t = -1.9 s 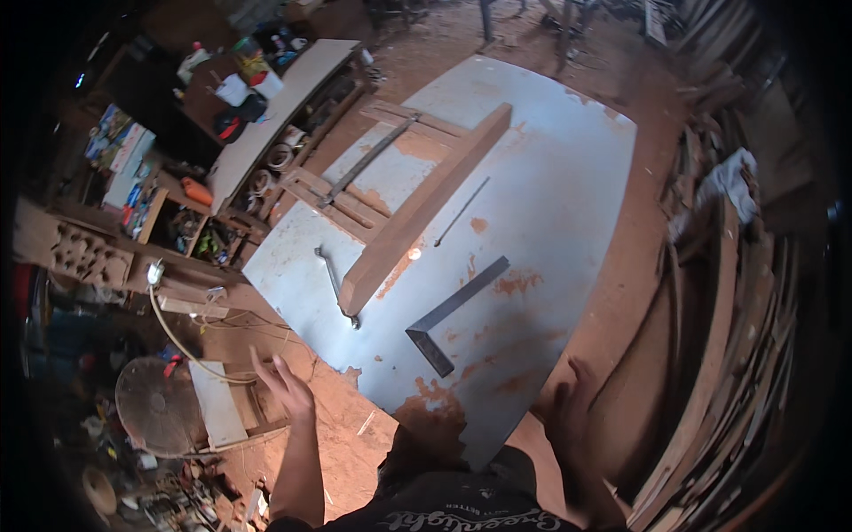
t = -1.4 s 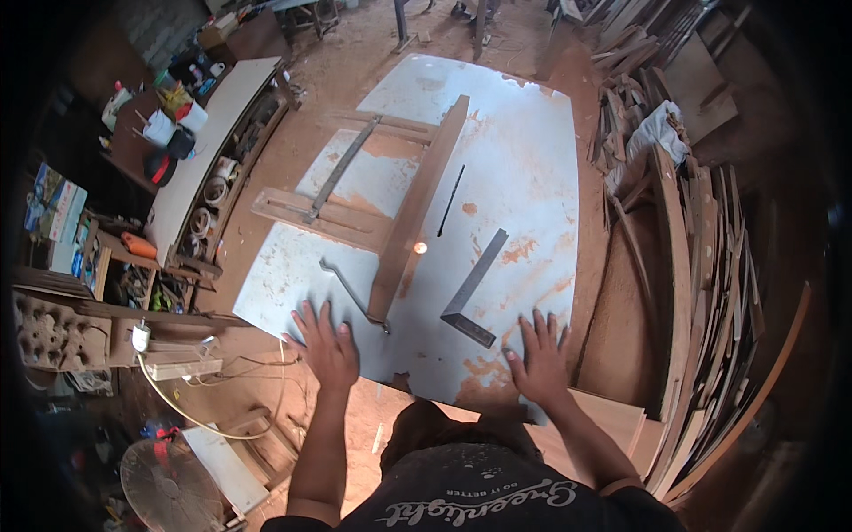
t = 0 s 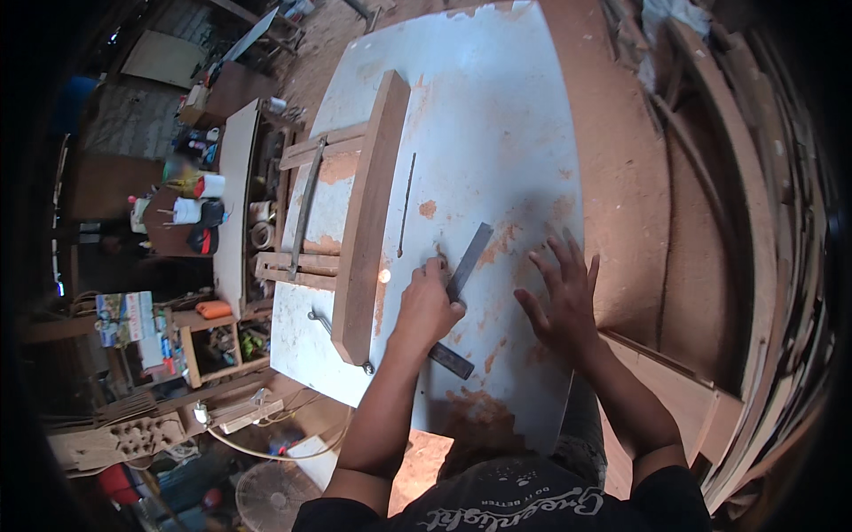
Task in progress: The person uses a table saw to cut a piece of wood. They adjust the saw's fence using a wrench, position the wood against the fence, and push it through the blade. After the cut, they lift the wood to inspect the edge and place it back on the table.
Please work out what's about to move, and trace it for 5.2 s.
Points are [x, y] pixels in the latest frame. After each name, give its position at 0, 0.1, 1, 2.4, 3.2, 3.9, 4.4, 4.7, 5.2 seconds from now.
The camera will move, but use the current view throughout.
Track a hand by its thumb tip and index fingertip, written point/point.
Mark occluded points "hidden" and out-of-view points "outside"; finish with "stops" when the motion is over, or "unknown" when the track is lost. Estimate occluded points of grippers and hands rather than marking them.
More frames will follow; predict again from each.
metal try square: [457, 283] [457, 279] [320, 213] [320, 202] [347, 247] [513, 314] [496, 325] [485, 338] [462, 348]
metal ring wrench: [328, 329] [328, 329] [328, 329] [328, 329] [328, 329] [328, 329] [328, 329] [328, 329] [347, 332]
left hand: [459, 307]/[440, 268] [455, 313]/[440, 275] [372, 207]/[343, 217] [371, 200]/[341, 213] [396, 223]/[369, 249] [476, 303]/[487, 313] [300, 340]/[287, 337] [287, 320]/[287, 323] [285, 319]/[275, 313]
right hand: [521, 294]/[535, 257] [519, 306]/[529, 267] [500, 334]/[498, 298] [501, 343]/[495, 310] [504, 326]/[504, 291] [499, 365]/[496, 348] [483, 343]/[502, 331] [499, 349]/[515, 339] [357, 347]/[348, 321]

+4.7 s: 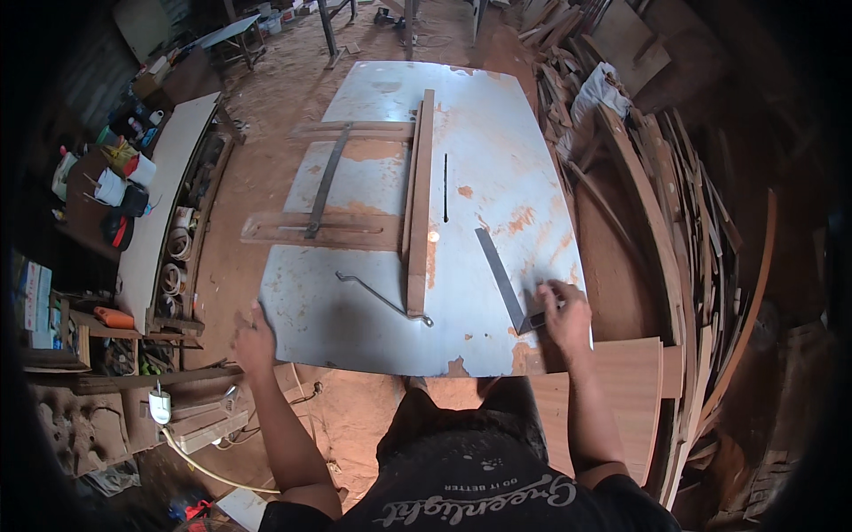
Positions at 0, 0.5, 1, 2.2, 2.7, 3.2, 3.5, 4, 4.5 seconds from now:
metal ring wrench: [383, 299] [381, 295] [474, 340] [460, 372] [409, 360] [464, 369] [479, 364] [468, 365] [437, 373]
left hand: [264, 303]/[250, 315] [271, 295]/[247, 294] [400, 337]/[400, 324] [455, 366]/[470, 341] [457, 369]/[475, 344] stops
right hand: [538, 290]/[543, 285] [380, 319]/[374, 289] [462, 362]/[460, 345] [450, 364]/[454, 366] [423, 356]/[411, 356] [444, 361]/[452, 364] [453, 361]/[464, 359] [442, 355]/[449, 356] [434, 368]/[427, 376]

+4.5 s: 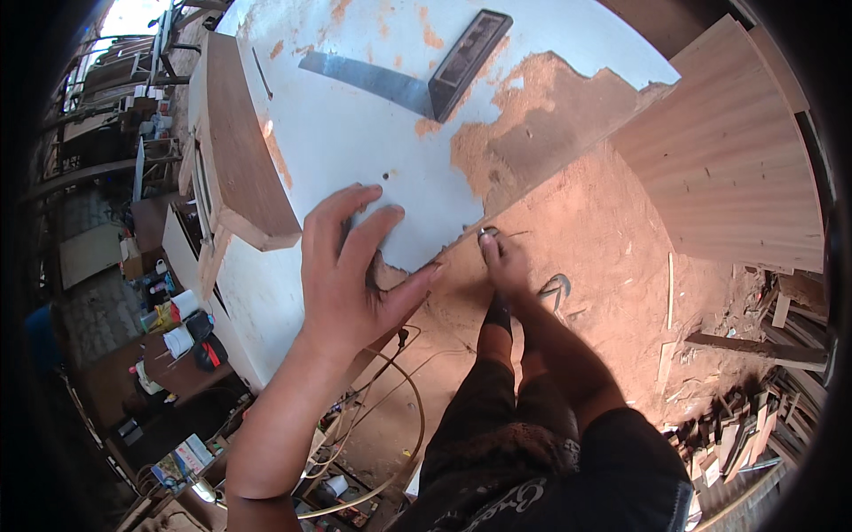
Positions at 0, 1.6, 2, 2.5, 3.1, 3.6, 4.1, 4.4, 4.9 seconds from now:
metal ring wrench: [490, 239] [514, 224] [541, 184] [477, 241] [538, 189] [506, 219] [519, 217] [534, 203] [531, 207]
right hand: [482, 237]/[486, 249] [488, 226]/[505, 231] [493, 206]/[505, 182] [475, 233]/[465, 256] [492, 208]/[509, 185] [474, 210]/[481, 215] [488, 217]/[507, 220] [497, 219]/[520, 206] [503, 197]/[511, 176]

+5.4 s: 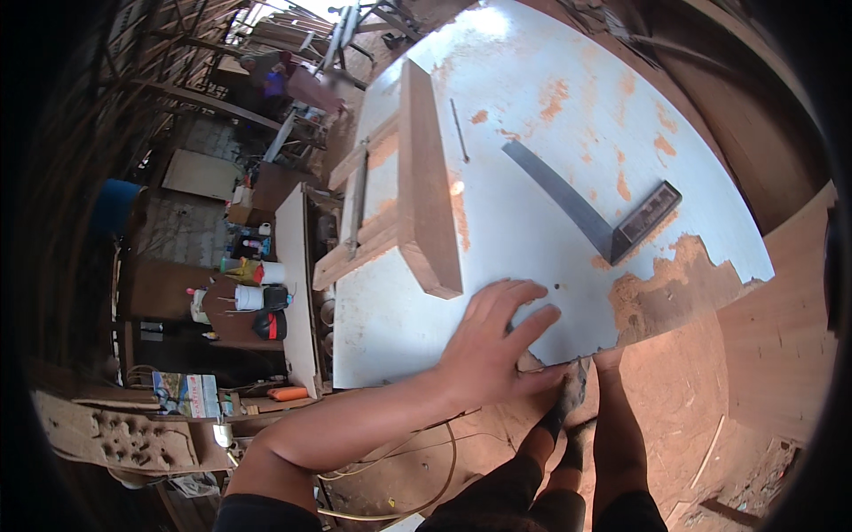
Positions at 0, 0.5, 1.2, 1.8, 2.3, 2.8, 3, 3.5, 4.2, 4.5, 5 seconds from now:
metal ring wrench: [618, 345] [615, 346] [768, 252] [771, 244] [754, 233] [519, 221] [369, 308] [361, 297] [394, 231] [378, 221] [369, 261]
left hand: [552, 365]/[557, 310] [555, 361]/[548, 313] [392, 321]/[370, 311] [361, 325]/[358, 345] [360, 326]/[353, 338] [388, 358]/[366, 358] [397, 347]/[369, 344] [405, 348]/[376, 341] [403, 349]/[382, 346] stops
right hand: [593, 323]/[601, 309] [608, 341]/[616, 352] [745, 237]/[749, 270] [746, 235]/[745, 267] [744, 238]/[749, 256] [522, 216]/[509, 218] [355, 291]/[361, 300] [357, 280]/[356, 289] [396, 236]/[407, 244] [349, 209]/[356, 209] [385, 289]/[379, 278]

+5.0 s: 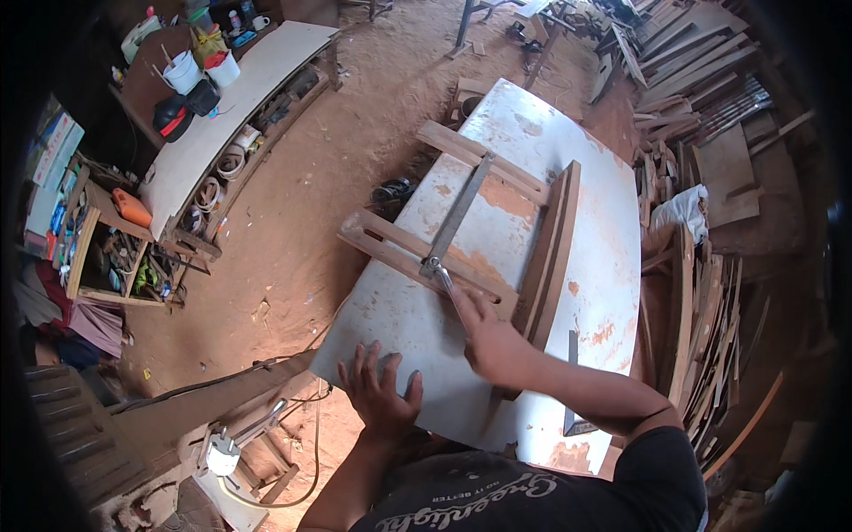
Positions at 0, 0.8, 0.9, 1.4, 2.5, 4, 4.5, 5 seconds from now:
metal ring wrench: [453, 295] [466, 164] [451, 157] [448, 143] [519, 178] [509, 194] [500, 136] [497, 233]
right hand: [453, 336]/[449, 317] [461, 160]/[454, 160] [455, 151]/[448, 151] [442, 136]/[441, 133] [515, 188]/[518, 196] [511, 197]/[499, 186] [503, 138]/[499, 138] [475, 226]/[482, 226]

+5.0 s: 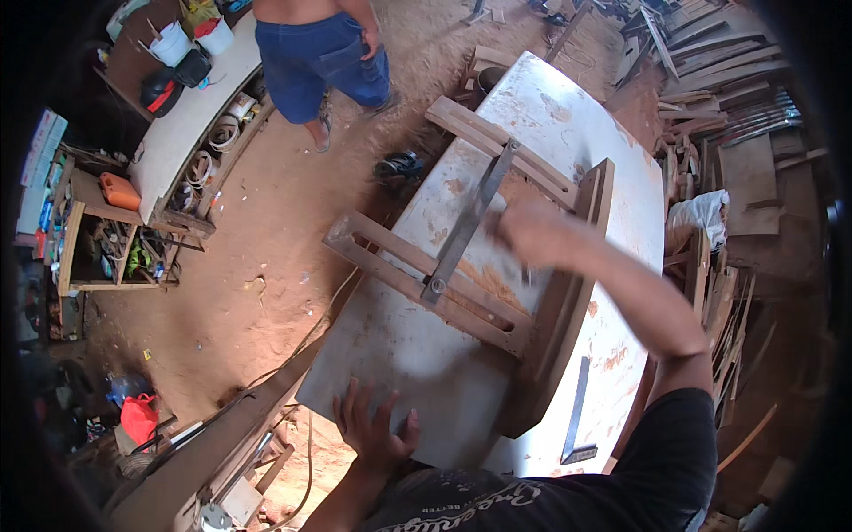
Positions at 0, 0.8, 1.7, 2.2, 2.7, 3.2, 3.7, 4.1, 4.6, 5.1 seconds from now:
metal try square: [576, 419] [567, 408] [557, 369] [605, 386] [631, 325] [609, 300] stops
metal ring wrench: [522, 246] [455, 343] stops
wooden saw fence with slotted arms: [566, 299] [594, 349] [591, 339] [587, 345] [594, 326] [602, 327] [602, 323] [598, 323] stops
left hand: [410, 412]/[393, 395] [503, 421]/[483, 385] [499, 403]/[482, 381] [510, 413]/[491, 377] [496, 406]/[483, 372] [496, 416]/[488, 382] [491, 422]/[488, 387] [489, 426]/[483, 392] stops
right hand: [496, 234]/[504, 233] [552, 432]/[577, 400] [554, 369]/[552, 366] [603, 391]/[611, 375] [625, 328]/[624, 311] [603, 304]/[606, 290] stops

